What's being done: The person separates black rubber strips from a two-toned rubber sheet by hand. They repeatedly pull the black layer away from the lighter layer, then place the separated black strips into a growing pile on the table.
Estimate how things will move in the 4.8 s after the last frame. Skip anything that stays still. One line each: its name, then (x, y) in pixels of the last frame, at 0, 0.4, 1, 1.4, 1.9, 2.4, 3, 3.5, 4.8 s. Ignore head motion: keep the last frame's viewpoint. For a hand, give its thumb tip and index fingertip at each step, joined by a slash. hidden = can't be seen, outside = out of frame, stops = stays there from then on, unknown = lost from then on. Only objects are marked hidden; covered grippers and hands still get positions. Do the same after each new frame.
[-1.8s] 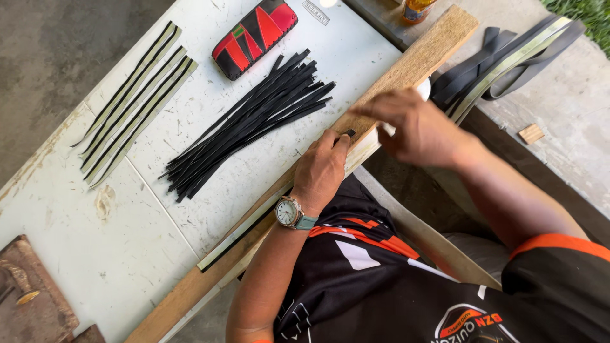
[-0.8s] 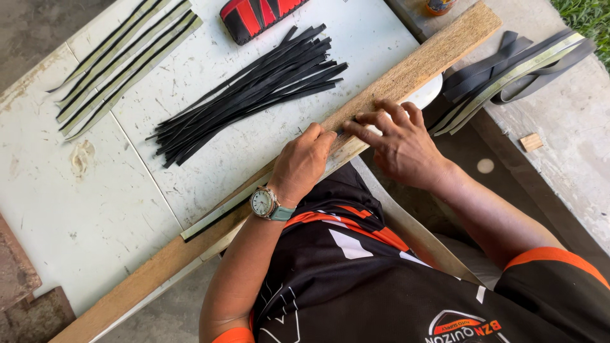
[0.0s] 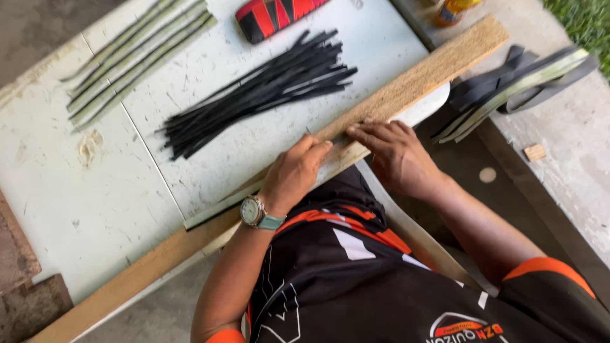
green and black rubber strip: (257, 189) (255, 190) (262, 188) (270, 186) (280, 173) (283, 173) (298, 163) (296, 170) (304, 172)
left hand: (321, 157)/(329, 147) (317, 159)/(322, 149) (321, 159)/(326, 154) (320, 160)/(320, 165) (326, 153)/(323, 163) (326, 152)/(327, 157) (341, 142)/(347, 133) (325, 154)/(329, 146) (318, 167)/(322, 155)
right hand: (374, 160)/(349, 129) (369, 162)/(340, 139) (384, 156)/(354, 131) (398, 145)/(372, 120) (384, 157)/(364, 126) (411, 139)/(379, 113) (408, 103)/(395, 94) (381, 154)/(349, 128) (365, 172)/(333, 143)

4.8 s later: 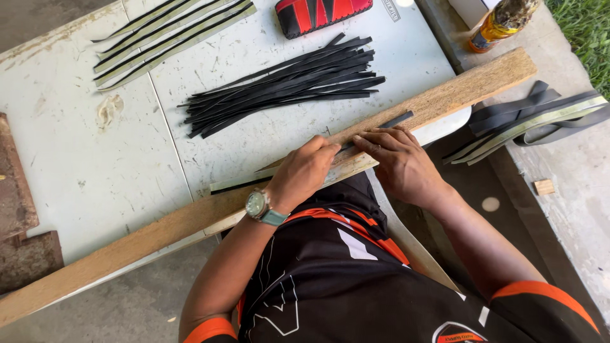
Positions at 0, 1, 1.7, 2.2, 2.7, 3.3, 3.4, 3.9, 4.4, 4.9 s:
green and black rubber strip: (319, 160) (326, 155) (325, 153) (321, 155) (317, 160) (317, 159) (316, 161) (306, 166) (312, 162) (316, 161)
left hand: (333, 157)/(339, 146) (315, 161)/(322, 157) (313, 167)/(315, 162) (303, 168)/(314, 160) (300, 170)/(310, 161) (302, 172)/(311, 164) (300, 172)/(311, 164) (288, 176)/(295, 169) (289, 177)/(290, 172) (270, 184)/(278, 175)
right hand: (379, 170)/(354, 136) (368, 168)/(338, 147) (425, 140)/(394, 111) (363, 176)/(333, 147) (350, 175)/(323, 153) (435, 149)/(415, 121) (392, 149)/(379, 134) (340, 180)/(310, 161) (330, 182)/(306, 160) (322, 189)/(296, 166)

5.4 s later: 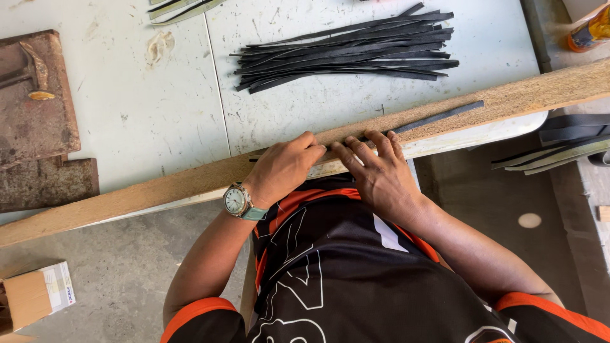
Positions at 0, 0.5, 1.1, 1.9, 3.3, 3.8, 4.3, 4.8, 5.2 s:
green and black rubber strip: (366, 139) (373, 138) (374, 140) (440, 124) (459, 97) (458, 102) (455, 103) (450, 105) (459, 103)
left hand: (311, 155)/(320, 151) (298, 159)/(309, 152) (301, 162)/(312, 151) (354, 146)/(360, 138) (360, 142)/(366, 134) (344, 150)/(353, 141) (346, 149)/(349, 142) (342, 150)/(343, 149) (334, 154)/(339, 147)
right hand: (356, 171)/(334, 143) (348, 174)/(330, 146) (354, 168)/(331, 145) (545, 98)/(530, 93) (395, 157)/(380, 125) (394, 162)/(376, 130) (384, 163)/(365, 133) (428, 141)/(417, 118) (379, 165)/(356, 139)

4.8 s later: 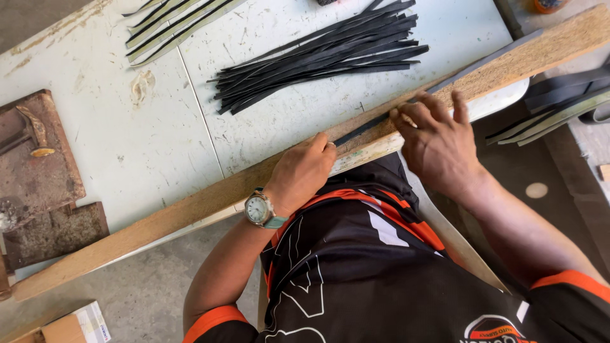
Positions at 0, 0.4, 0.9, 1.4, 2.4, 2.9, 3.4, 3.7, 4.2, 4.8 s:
green and black rubber strip: (424, 94) (428, 93) (429, 92) (432, 94) (417, 99) (424, 100) (435, 97) (435, 101) (427, 99) (437, 93)
left hand: (326, 155)/(327, 153) (317, 161)/(321, 153) (317, 160)/(320, 154) (319, 177)/(315, 155) (324, 180)/(314, 151) (317, 178)/(323, 145) (312, 179)/(320, 142) (324, 180)/(322, 143) (305, 179)/(315, 144) (310, 183)/(312, 140)
right hand: (408, 134)/(394, 112) (364, 164)/(336, 143) (355, 170)/(328, 147) (356, 171)/(330, 143) (354, 168)/(332, 140) (371, 158)/(348, 129) (471, 99)/(453, 71) (494, 72)/(489, 71) (353, 169)/(343, 138) (464, 97)/(462, 64)

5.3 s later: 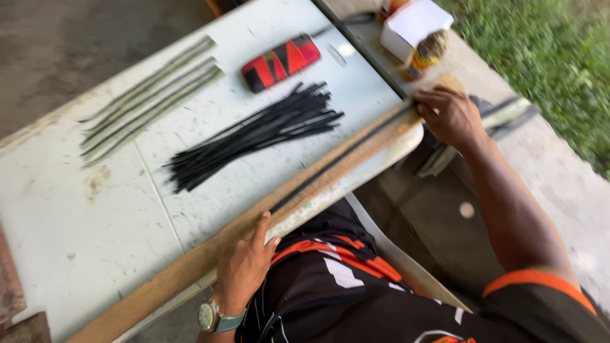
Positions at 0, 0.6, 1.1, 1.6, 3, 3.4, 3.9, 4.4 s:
green and black rubber strip: (345, 152) (311, 147) (244, 106) (247, 114) stops
green and black rubber strip: (154, 114) (154, 114) (154, 114) (154, 114) (154, 137) (169, 121) (259, 206) (297, 194)
left hand: (276, 239)/(263, 211) (231, 200)/(227, 200) (207, 194)/(199, 182) (273, 204)/(269, 190) (194, 181)/(187, 164) (209, 119)/(212, 115) (193, 237)/(188, 232) (227, 247)/(202, 237)
right hand: (418, 106)/(415, 93) (407, 99)/(403, 96) (318, 116)/(304, 99) (242, 97)/(214, 73) (205, 98)/(204, 98) (189, 139)/(187, 44) (347, 161)/(332, 153) (364, 146)/(355, 139)

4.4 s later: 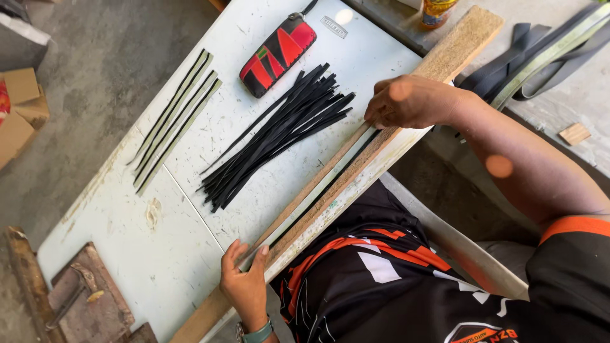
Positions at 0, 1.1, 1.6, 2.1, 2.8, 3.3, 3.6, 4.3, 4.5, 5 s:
green and black rubber strip: (313, 193) (286, 205) (287, 208) (296, 206) (281, 210) stops
left hand: (262, 248)/(239, 242) (364, 151)/(369, 137) (365, 152)/(370, 138) (371, 154)/(370, 141) (357, 155)/(360, 147) (354, 156)/(355, 151) (357, 156)/(355, 155) (347, 171)/(350, 159) (346, 168)/(349, 163) (342, 171)/(344, 159)
right hand: (378, 127)/(368, 121) (379, 131)/(376, 126) (387, 135)/(377, 129) (395, 119)/(379, 117) (409, 144)/(369, 127) (396, 149)/(368, 133) (388, 153)/(362, 138) (389, 159)/(355, 145) (385, 160)/(353, 147) (385, 166)/(354, 149)

